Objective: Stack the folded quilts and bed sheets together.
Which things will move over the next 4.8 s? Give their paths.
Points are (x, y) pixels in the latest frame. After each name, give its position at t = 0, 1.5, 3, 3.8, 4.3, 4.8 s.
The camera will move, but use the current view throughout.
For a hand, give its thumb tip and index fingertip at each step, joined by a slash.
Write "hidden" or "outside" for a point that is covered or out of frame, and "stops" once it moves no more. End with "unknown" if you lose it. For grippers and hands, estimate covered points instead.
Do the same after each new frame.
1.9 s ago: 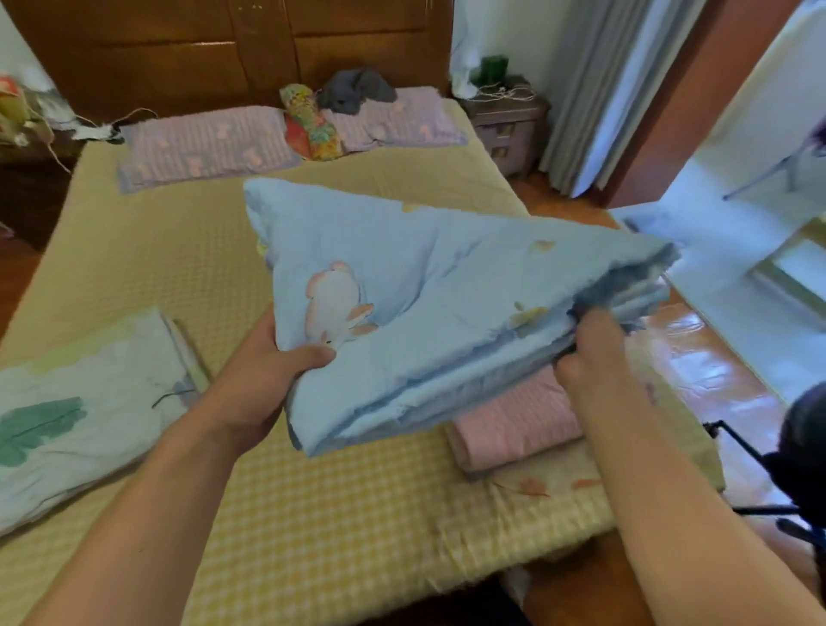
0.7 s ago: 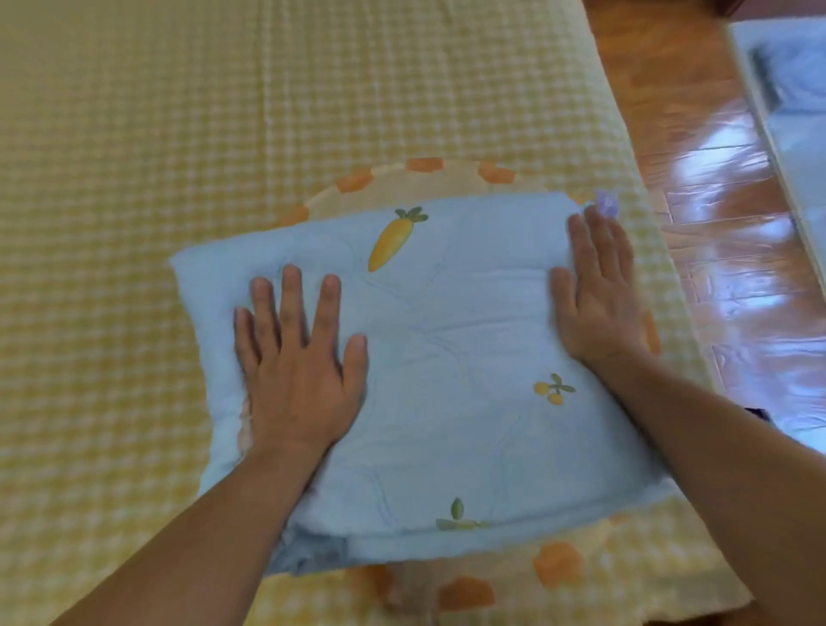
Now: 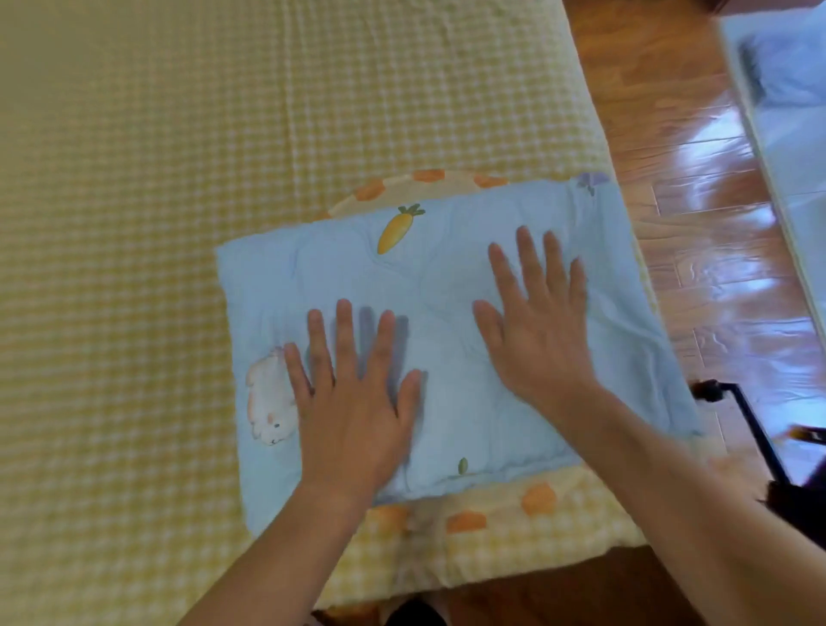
white sheet with green leaf print: outside outside outside hidden (451, 350) (446, 353)
left hand: (404, 375)/(374, 319) outside unknown
right hand: (487, 298)/(504, 247) outside outside unknown

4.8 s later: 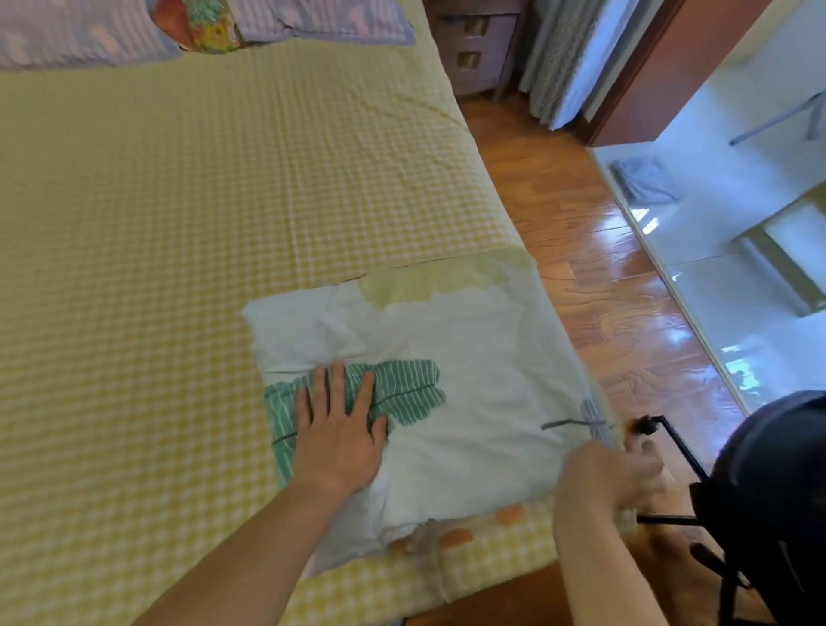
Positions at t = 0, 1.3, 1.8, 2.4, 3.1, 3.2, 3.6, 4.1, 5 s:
white sheet with green leaf print: (426, 394) (415, 373) stops
pale blue sheet with pink border: outside outside outside outside outside outside (22, 551) (28, 546) outside
left hand: (382, 412)/(363, 370) (400, 405)/(375, 364) (329, 473)/(305, 430) outside outside outside outside outside outside
right hand: (591, 444)/(619, 431) (435, 336)/(448, 303) (492, 389)/(506, 363) outside outside outside outside outside/(3, 397) outside/(12, 507)

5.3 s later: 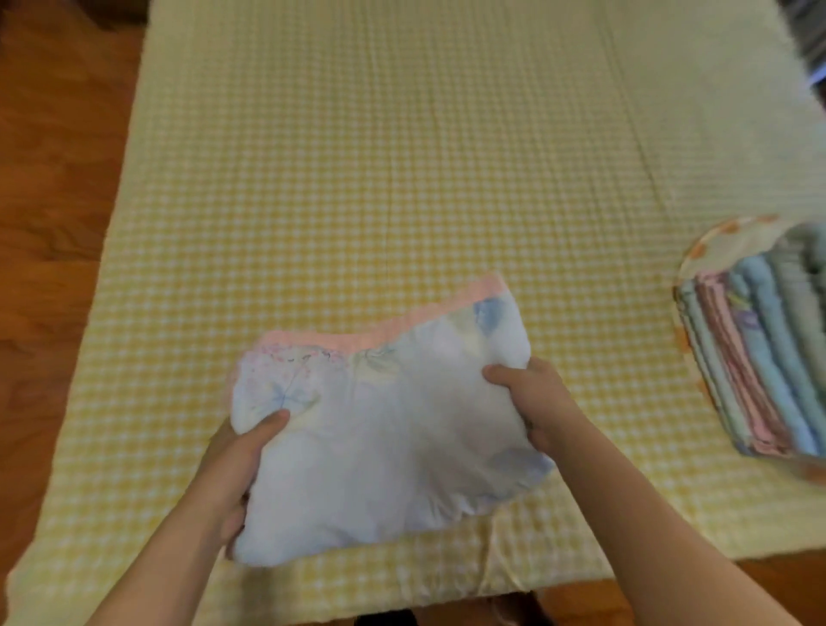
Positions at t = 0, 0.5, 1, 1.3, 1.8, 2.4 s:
pale blue sheet with pink border: (387, 428) outside outside outside outside outside
left hand: (291, 415)/(293, 403) outside outside outside outside outside
right hand: (481, 373)/(487, 367) outside outside outside outside outside

